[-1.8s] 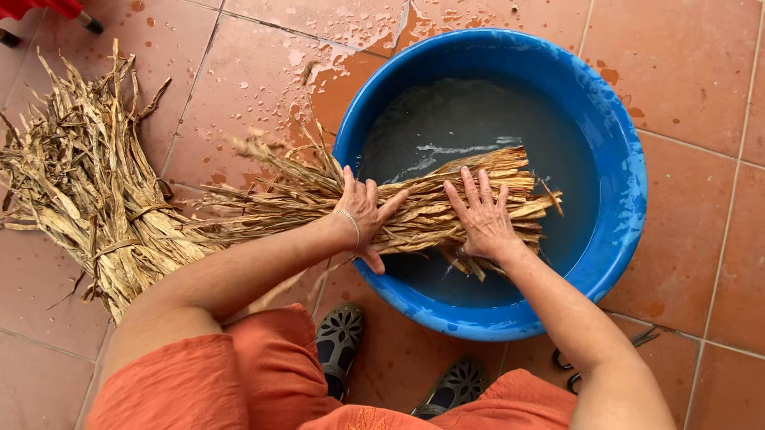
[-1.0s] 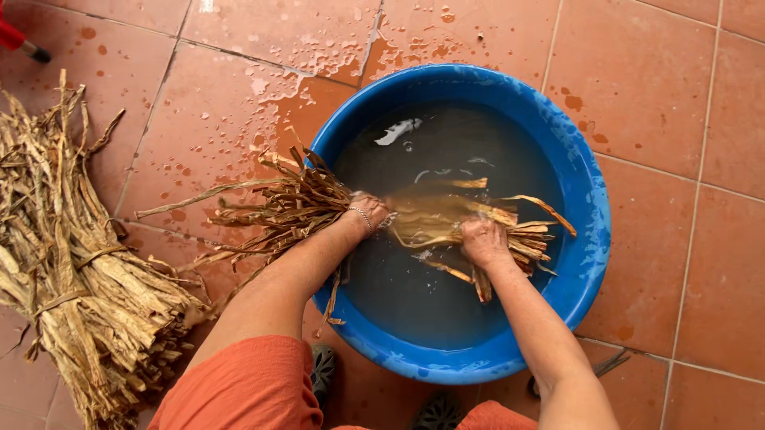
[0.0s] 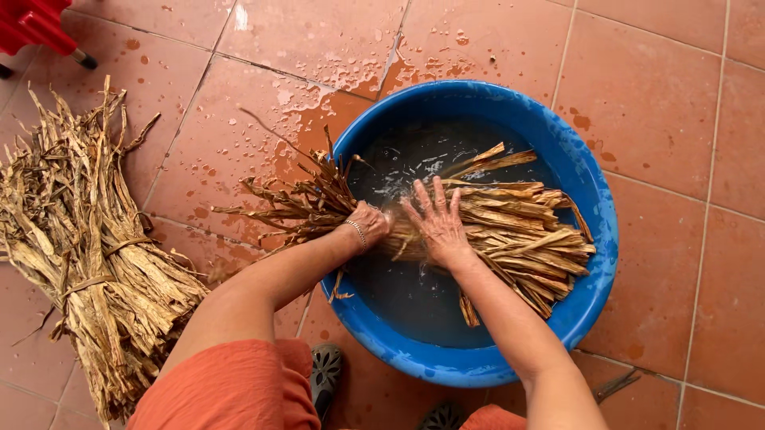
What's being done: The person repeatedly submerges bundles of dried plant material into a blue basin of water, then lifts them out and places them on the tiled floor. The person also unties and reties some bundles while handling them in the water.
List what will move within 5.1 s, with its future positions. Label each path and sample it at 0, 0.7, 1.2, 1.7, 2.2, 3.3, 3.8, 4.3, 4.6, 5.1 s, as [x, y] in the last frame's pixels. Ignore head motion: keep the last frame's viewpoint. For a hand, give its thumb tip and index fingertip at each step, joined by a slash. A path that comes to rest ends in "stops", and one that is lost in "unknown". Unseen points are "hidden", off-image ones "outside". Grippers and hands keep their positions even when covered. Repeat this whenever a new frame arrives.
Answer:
tied bundle of brown plant stalks: [418, 229] [410, 219] [420, 200] [418, 201] [406, 160] [379, 204] [390, 192] [405, 193] stops
small bunch of long plant strands: hidden hidden hidden hidden hidden [500, 224] [527, 194] [571, 191] [553, 222] [570, 245]
left hand: [381, 224]/[388, 213] [404, 258]/[398, 194] [390, 209]/[399, 191] [389, 181]/[383, 179] [387, 92]/[386, 90] [381, 196]/[403, 180] [383, 200]/[401, 156] [572, 201]/[567, 202] [552, 222]/[547, 233] [517, 277]/[505, 284]
right hand: [430, 243]/[403, 193] [437, 229]/[431, 197] [448, 242]/[441, 195] [456, 218]/[451, 193] [494, 243]/[535, 169] [514, 236]/[518, 234] [556, 205]/[555, 195] [601, 180]/[589, 173] [597, 173]/[585, 179] [665, 188]/[663, 192]

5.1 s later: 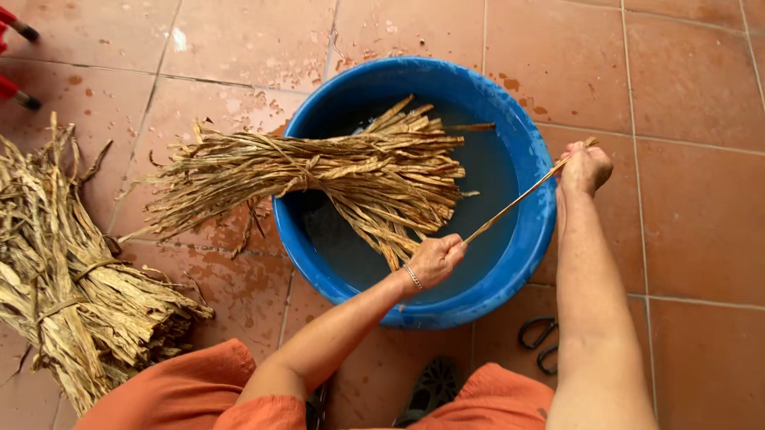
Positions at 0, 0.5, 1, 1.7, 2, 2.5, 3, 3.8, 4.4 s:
tied bundle of brown plant stalks: [308, 167] [308, 167] [308, 167] [308, 167] [308, 167] [308, 167] [308, 167] [341, 140] [338, 160]
small bunch of long plant strands: [508, 208] [460, 271] [461, 264] [473, 226] [491, 178] [514, 197] [545, 232] [524, 239] [485, 270]
left hand: [463, 244]/[455, 253] [398, 281]/[387, 272] [415, 219]/[409, 215] [480, 167]/[481, 164] [484, 175]/[476, 181] [446, 234]/[439, 234] [403, 276]/[397, 277] [389, 169]/[399, 133] [388, 244]/[395, 235]
right hand: [580, 143]/[578, 147] [479, 213]/[482, 205] [470, 203]/[472, 202] [496, 147]/[481, 155] [543, 118]/[528, 125] [642, 126]/[626, 129] [734, 172]/[720, 174] [578, 129]/[564, 140] [471, 200]/[472, 202]

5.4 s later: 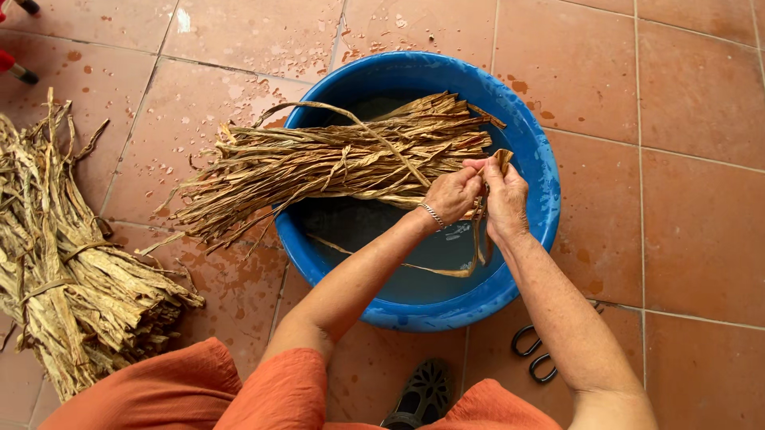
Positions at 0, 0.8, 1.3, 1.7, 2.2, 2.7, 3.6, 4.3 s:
small bunch of long plant strands: [480, 233] [517, 211] [553, 239] [483, 258] [469, 237] [494, 206] [537, 231] [404, 274]
left hand: [478, 179]/[481, 179] [410, 231]/[404, 230] [390, 262]/[386, 261] [410, 205]/[416, 195] [476, 183]/[477, 184] [499, 202]/[491, 201] [392, 269]/[388, 266] [361, 257]/[368, 245]
right hand: [493, 160]/[480, 165] [637, 156]/[621, 159] [720, 178]/[699, 181] [493, 184]/[497, 183] [487, 175]/[477, 168] [522, 161]/[516, 165] [678, 181]/[664, 183] [411, 263]/[406, 258]

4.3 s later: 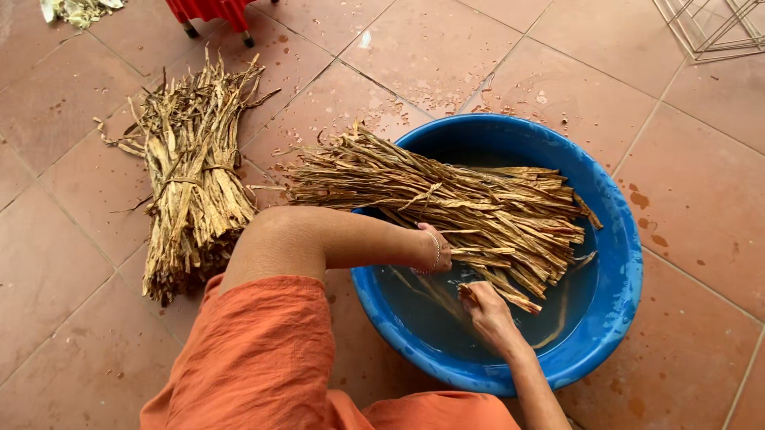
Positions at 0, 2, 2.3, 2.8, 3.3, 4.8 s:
small bunch of long plant strands: [454, 305] hidden hidden [406, 249] [483, 275] [504, 302]
red plastic stool: [213, 10] [253, 2] outside [44, 219] hidden [309, 383]
left hand: [422, 270]/[432, 263] outside/[233, 32] outside [244, 207]/[254, 162] [363, 273]/[372, 258] [304, 287]/[302, 286]
right hand: [465, 298]/[462, 292] [386, 267]/[405, 255] [381, 255]/[395, 242] [375, 228]/[382, 220] [477, 218]/[479, 221] [572, 255]/[555, 255]

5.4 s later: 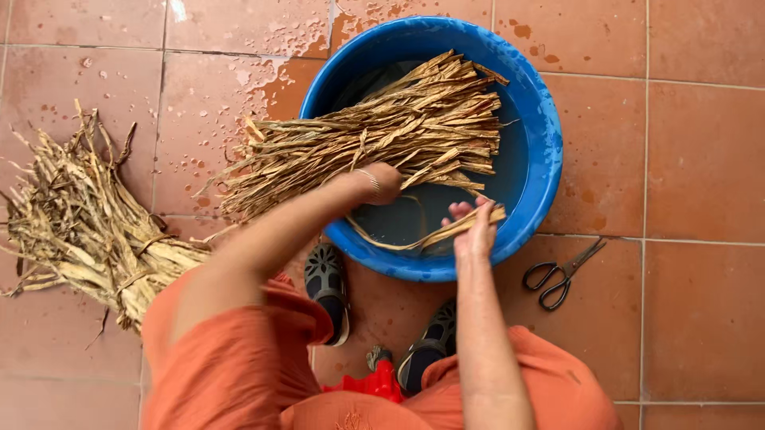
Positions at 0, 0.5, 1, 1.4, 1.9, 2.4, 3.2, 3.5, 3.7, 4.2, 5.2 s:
tied bundle of brown plant stalks: [362, 140] [362, 140] [362, 140] [362, 140] [362, 140] [358, 156] stops
small bunch of long plant strands: [436, 235] [431, 242] [474, 213] [491, 206] [531, 194] [565, 196] [500, 222] [458, 222] [456, 217] [475, 182] [572, 183]
left hand: [397, 196]/[393, 191] [434, 188]/[433, 184] [472, 204]/[473, 199] [455, 227]/[452, 225] [403, 244]/[401, 243] [339, 194]/[341, 187] [381, 190]/[376, 187] [397, 180]/[402, 174] [427, 191]/[432, 183] [518, 99]/[526, 85] [417, 217]/[413, 212]
right hand: [491, 205]/[480, 203] [458, 206]/[453, 206] [487, 188]/[469, 189] [594, 157]/[580, 162] [704, 143]/[692, 146] outside [532, 161]/[541, 166] [477, 166]/[470, 161] [496, 152]/[483, 144] [572, 60]/[554, 65] outside

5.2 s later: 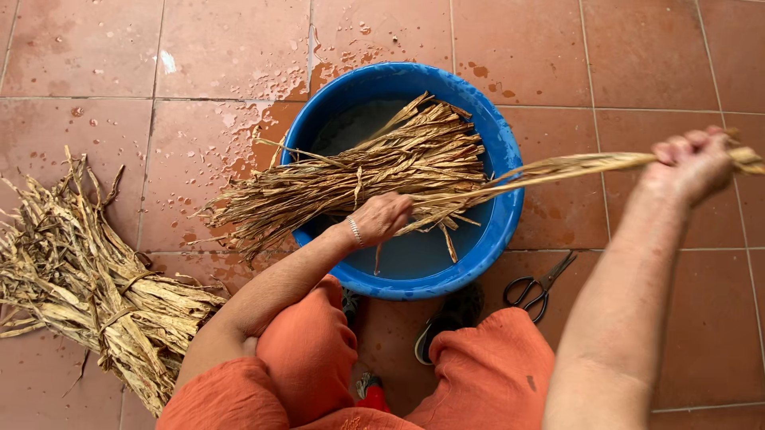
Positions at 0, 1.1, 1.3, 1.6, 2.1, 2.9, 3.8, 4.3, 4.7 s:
small bunch of long plant strands: [538, 174] [564, 196] [555, 190] [552, 176] [533, 180] [477, 166] [556, 182] [547, 209] [531, 180]
left hand: [409, 215]/[405, 211] [386, 211]/[396, 198] [390, 215]/[392, 208] [416, 228]/[436, 215] [415, 189]/[412, 190] [491, 123]/[494, 123] [420, 206]/[415, 213] [377, 246]/[375, 247] [388, 215]/[388, 201]
right hand: [724, 135]/[715, 135] [696, 129]/[682, 134] [674, 109]/[665, 112] [666, 87]/[642, 97] [565, 105]/[553, 113] [521, 87]/[501, 95] [710, 159]/[698, 154] [739, 159]/[726, 163] [608, 103]/[587, 113]

